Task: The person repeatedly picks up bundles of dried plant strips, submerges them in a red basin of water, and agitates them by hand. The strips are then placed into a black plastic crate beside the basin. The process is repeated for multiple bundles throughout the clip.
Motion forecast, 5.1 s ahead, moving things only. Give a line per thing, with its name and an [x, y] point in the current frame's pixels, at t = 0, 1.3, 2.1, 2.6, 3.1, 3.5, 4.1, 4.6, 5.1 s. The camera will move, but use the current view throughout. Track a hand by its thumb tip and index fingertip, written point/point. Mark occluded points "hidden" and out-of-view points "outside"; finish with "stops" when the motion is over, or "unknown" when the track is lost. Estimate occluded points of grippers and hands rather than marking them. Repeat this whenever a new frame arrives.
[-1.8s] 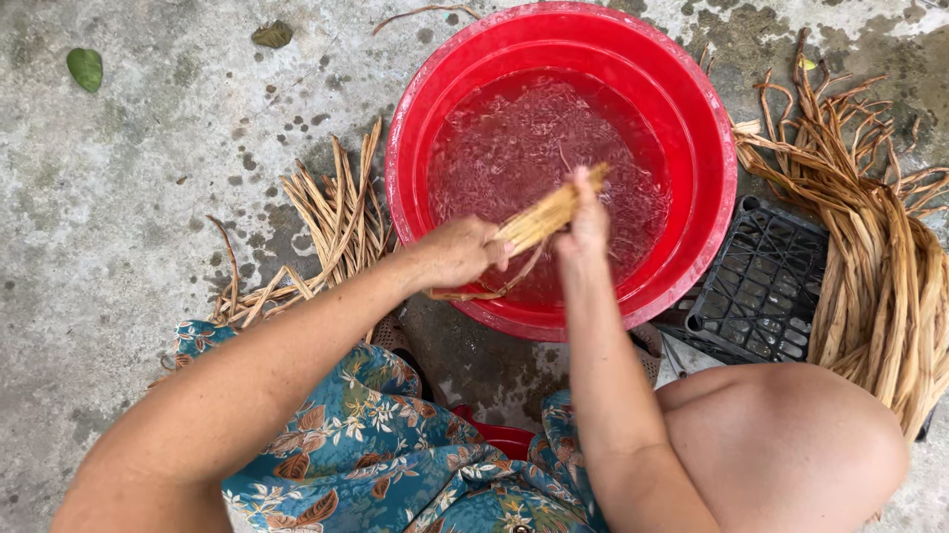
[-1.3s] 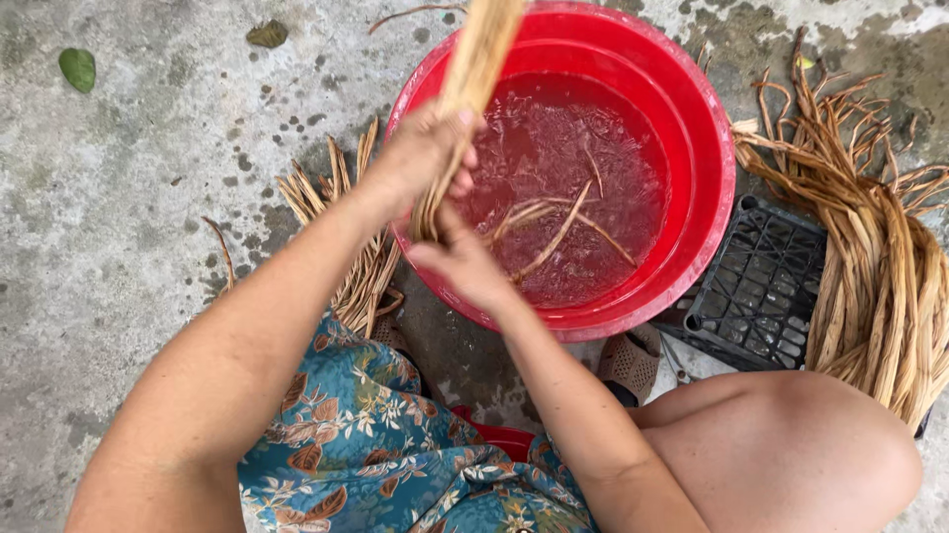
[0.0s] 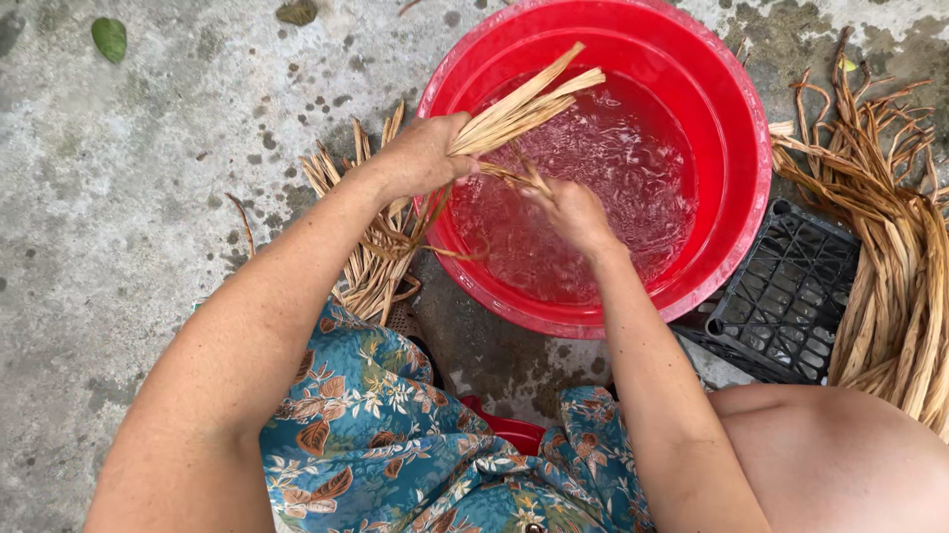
bundle of dried plant strips: [460, 155] [440, 161] [571, 132] [595, 138] [771, 239] [931, 332] hidden hidden hidden
left hand: [475, 169]/[472, 153] outside/[350, 32] [478, 178]/[485, 129] [469, 193]/[474, 157] [460, 178]/[468, 145] [444, 183]/[449, 153] [399, 132]/[404, 99] [329, 215]/[324, 196] [425, 267]/[375, 239]
right hand: [528, 197]/[543, 209] [587, 244]/[608, 193] [595, 236]/[608, 208] [738, 166]/[723, 160] unknown

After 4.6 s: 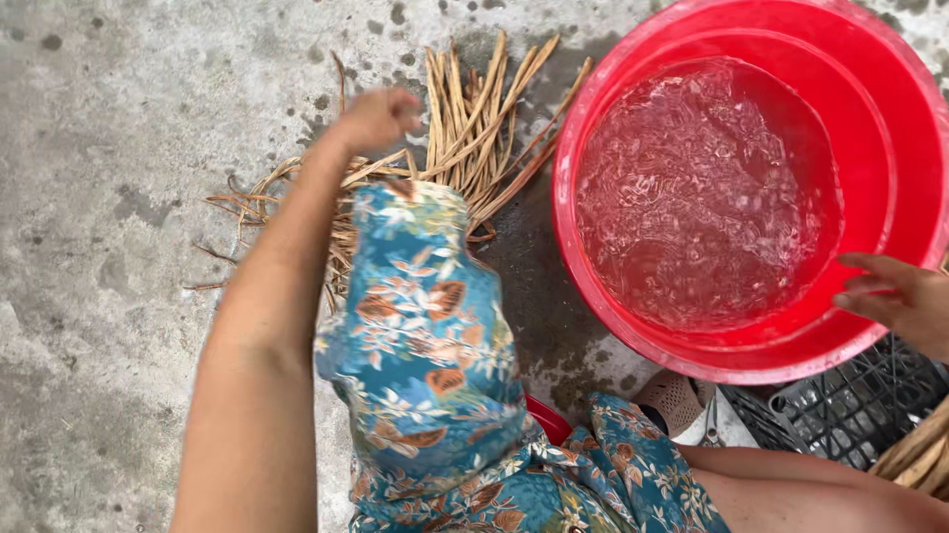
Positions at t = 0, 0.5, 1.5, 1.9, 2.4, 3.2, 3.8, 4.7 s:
bundle of dried plant strips: hidden hidden [480, 135] [522, 162] outside [630, 162] [635, 160] [677, 144]
left hand: [431, 119]/[431, 96] [494, 213]/[454, 163] [468, 176]/[469, 163] [495, 191]/[511, 169] [375, 218]/[367, 195] [495, 203]/[512, 185] [479, 216]/[479, 204] [585, 246]/[590, 225]
right hand: [834, 294]/[840, 251] [841, 316]/[850, 274] [700, 215]/[752, 115] [584, 171]/[587, 139] outside [596, 231]/[599, 229] [619, 234]/[622, 230] [666, 236]/[678, 237]

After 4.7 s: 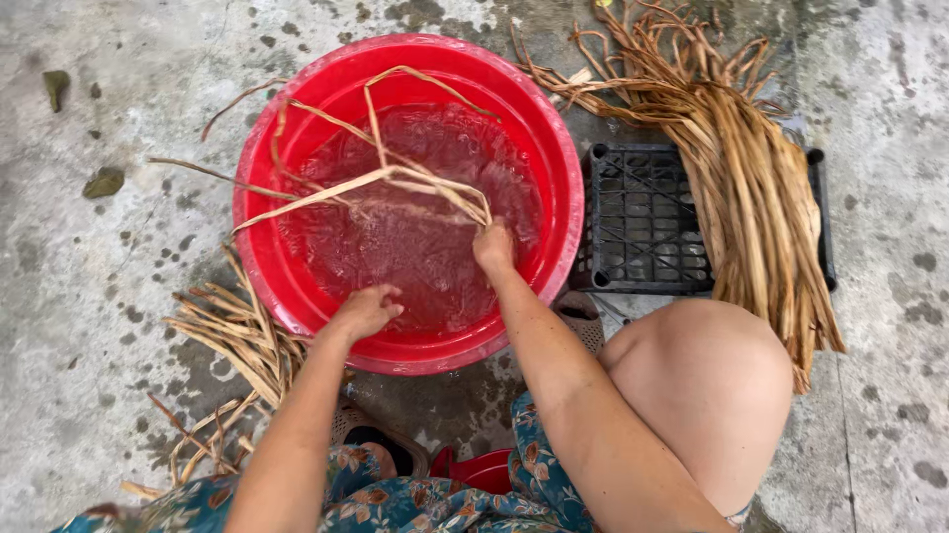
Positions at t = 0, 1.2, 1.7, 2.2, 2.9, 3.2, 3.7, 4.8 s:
bundle of dried plant strips: [400, 178] [433, 268] [433, 229] [282, 152] [404, 257] [310, 248] [387, 217] [400, 191]
left hand: [412, 303]/[405, 284] [352, 338]/[353, 351] [378, 323]/[379, 339] [140, 307]/[148, 298] [301, 333]/[310, 336] [64, 339]/[84, 359] [376, 338]/[377, 344] [354, 263]/[368, 264]
right hand: [465, 230]/[476, 220] [495, 178]/[483, 178] [411, 211]/[401, 215] [495, 177]/[494, 192] [450, 195]/[437, 198] [523, 155]/[506, 166] [375, 248]/[371, 245] [372, 242]/[361, 228]

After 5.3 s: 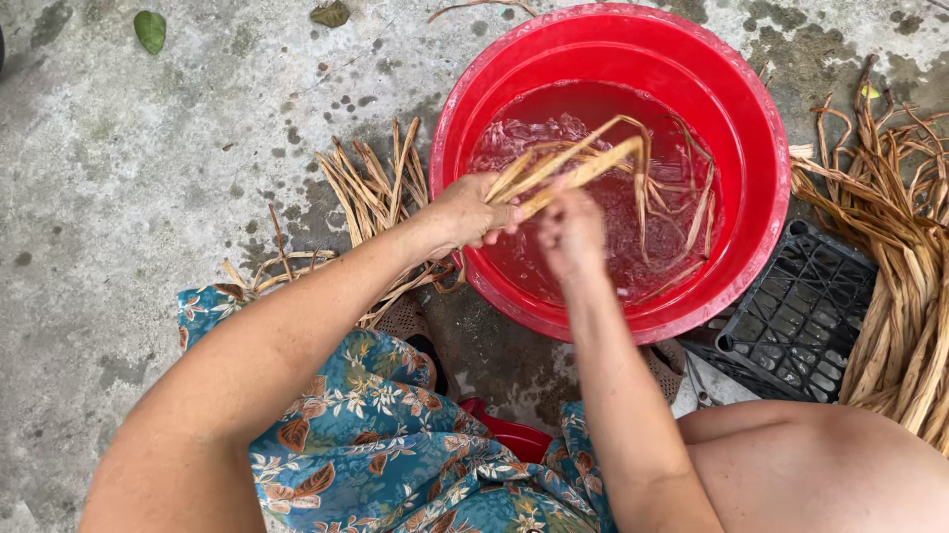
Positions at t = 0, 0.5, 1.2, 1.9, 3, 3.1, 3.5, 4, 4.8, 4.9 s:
bundle of dried plant strips: [581, 163] [580, 163] [586, 160] [583, 176] [596, 187] [594, 188] [571, 170] [575, 174] [569, 180] [581, 185]
left hand: [518, 214]/[519, 205] [524, 208]/[522, 210] [523, 199]/[513, 200] [531, 219]/[527, 219] [526, 224]/[516, 229] [527, 225]/[518, 230] [518, 215]/[502, 216] [522, 212]/[518, 210] stops
right hand: [560, 185]/[551, 195] [555, 179]/[549, 192] [543, 184]/[539, 181] [599, 169]/[574, 180] [605, 176]/[603, 173] [616, 175]/[621, 167] [551, 183]/[544, 189] [553, 180]/[552, 182] [553, 181]/[544, 187] [580, 170]/[564, 179]

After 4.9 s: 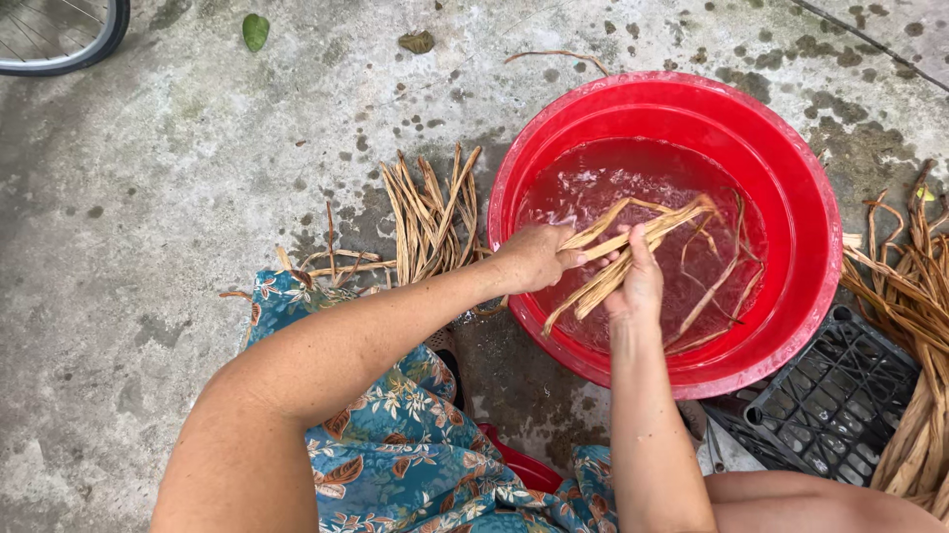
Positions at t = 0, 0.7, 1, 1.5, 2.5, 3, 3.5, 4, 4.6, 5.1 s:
bundle of dried plant strips: [635, 237] [597, 229] [633, 225] [647, 237] [654, 242] [625, 229] [615, 231] [632, 240] [614, 183] [629, 225]
left hand: [585, 252]/[570, 252] [562, 252]/[562, 252] [559, 255]/[551, 258] [569, 269]/[563, 276] [557, 279]/[563, 279] [561, 269]/[554, 272] [561, 270]/[555, 270] [579, 292]/[559, 316] [554, 268]/[550, 265] [523, 281]/[524, 259]
right hand: [636, 223]/[619, 228] [574, 234]/[567, 236] [604, 227]/[604, 222] [646, 226]/[637, 225] [634, 231]/[623, 227] [618, 230]/[596, 226] [621, 236]/[596, 232] [611, 243]/[609, 235] [582, 229]/[576, 218] [641, 294]/[646, 283]

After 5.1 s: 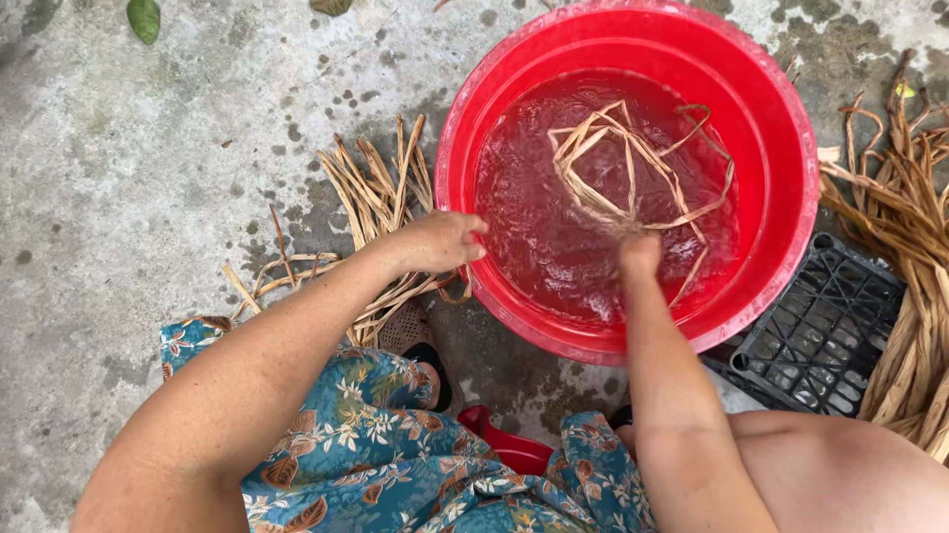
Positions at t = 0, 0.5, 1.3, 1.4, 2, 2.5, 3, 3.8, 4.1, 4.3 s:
bundle of dried plant strips: [593, 170] [598, 158] [670, 79] [647, 117] [592, 190] [747, 86] [865, 244] outside hidden hidden
left hand: [484, 256]/[483, 230] [551, 251]/[586, 183] [541, 145]/[537, 81] [541, 159]/[541, 100] [538, 221]/[559, 184] [674, 148]/[679, 131] [570, 130]/[568, 58] [523, 152]/[537, 107] [464, 98]/[439, 88] [353, 128]/[330, 116]
right hand: [615, 243]/[619, 229] [579, 235]/[576, 244] [759, 199]/[750, 174] [694, 211]/[712, 170] [608, 302]/[610, 302] [881, 101]/[887, 122] outside [948, 524]/outside [921, 304]/outside [825, 231]/[847, 185]

